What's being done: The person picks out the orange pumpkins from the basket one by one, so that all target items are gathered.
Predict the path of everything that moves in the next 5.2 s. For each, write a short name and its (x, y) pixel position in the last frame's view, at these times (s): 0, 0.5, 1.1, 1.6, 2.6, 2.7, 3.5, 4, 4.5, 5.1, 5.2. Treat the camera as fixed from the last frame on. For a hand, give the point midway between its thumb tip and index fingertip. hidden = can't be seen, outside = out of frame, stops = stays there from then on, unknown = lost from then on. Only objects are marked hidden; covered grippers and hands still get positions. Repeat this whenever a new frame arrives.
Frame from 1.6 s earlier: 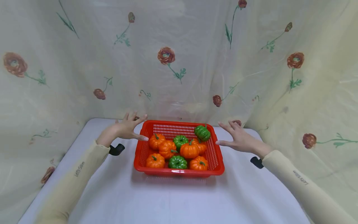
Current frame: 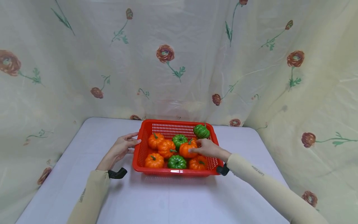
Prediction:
small orange pumpkin: (189, 149) (189, 149) (192, 146) (205, 142) (230, 130) (229, 130) (226, 141) stops
right hand: (195, 145) (195, 149) (197, 142) (210, 138) (233, 128) (232, 128) (230, 137) (231, 139) (233, 136) (234, 128) (231, 125)

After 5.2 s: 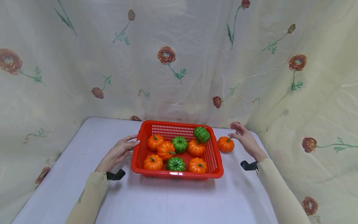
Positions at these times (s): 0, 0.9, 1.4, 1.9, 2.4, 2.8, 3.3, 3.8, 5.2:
small orange pumpkin: (166, 150) (166, 150) (166, 150) (166, 151) (166, 151) (166, 150) (167, 149) (168, 148) (178, 147)
right hand: (231, 127) (184, 135) (173, 143) (171, 147) (170, 147) (170, 148) (171, 146) (171, 145) (183, 142)

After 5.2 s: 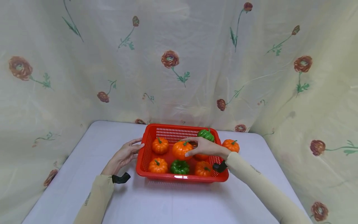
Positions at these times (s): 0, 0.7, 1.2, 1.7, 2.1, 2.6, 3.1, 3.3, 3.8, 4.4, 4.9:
small orange pumpkin: (182, 150) (221, 140) (245, 145) (241, 158) (239, 160) stops
right hand: (187, 145) (223, 137) (244, 141) (241, 153) (239, 155) (238, 155) (243, 148) (242, 142) (212, 131) (177, 136) (170, 138)

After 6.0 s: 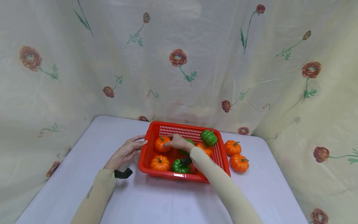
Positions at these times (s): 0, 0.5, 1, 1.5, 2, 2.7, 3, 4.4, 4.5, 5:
small orange pumpkin: (163, 144) (168, 145) (190, 147) (222, 150) (253, 152) (256, 155) (254, 156) (250, 155) stops
right hand: (169, 140) (174, 141) (196, 142) (226, 147) (255, 149) (259, 152) (256, 152) (258, 151) (258, 149) (245, 138)

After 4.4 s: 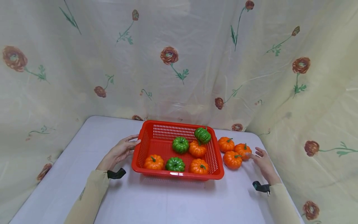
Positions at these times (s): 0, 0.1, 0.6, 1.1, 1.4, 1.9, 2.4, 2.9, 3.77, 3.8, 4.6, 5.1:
small orange pumpkin: (154, 163) (154, 163) (154, 163) (154, 163) (154, 163) (154, 163) (153, 162) (152, 161) (189, 147) (191, 147) (251, 153) (255, 164)
right hand: (251, 148) (252, 146) (238, 135) (206, 131) (185, 139) (163, 152) (160, 157) (159, 156) (194, 143) (196, 143) (253, 150) (256, 159)

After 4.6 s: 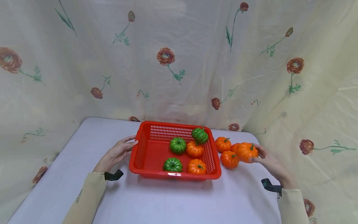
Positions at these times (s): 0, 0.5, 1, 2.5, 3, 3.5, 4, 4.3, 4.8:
small orange pumpkin: (247, 152) (251, 163) (246, 166) (249, 164) stops
right hand: (249, 149) (253, 158) (248, 162) (209, 151) (200, 162) (199, 163) (196, 163) (194, 162) (194, 159)

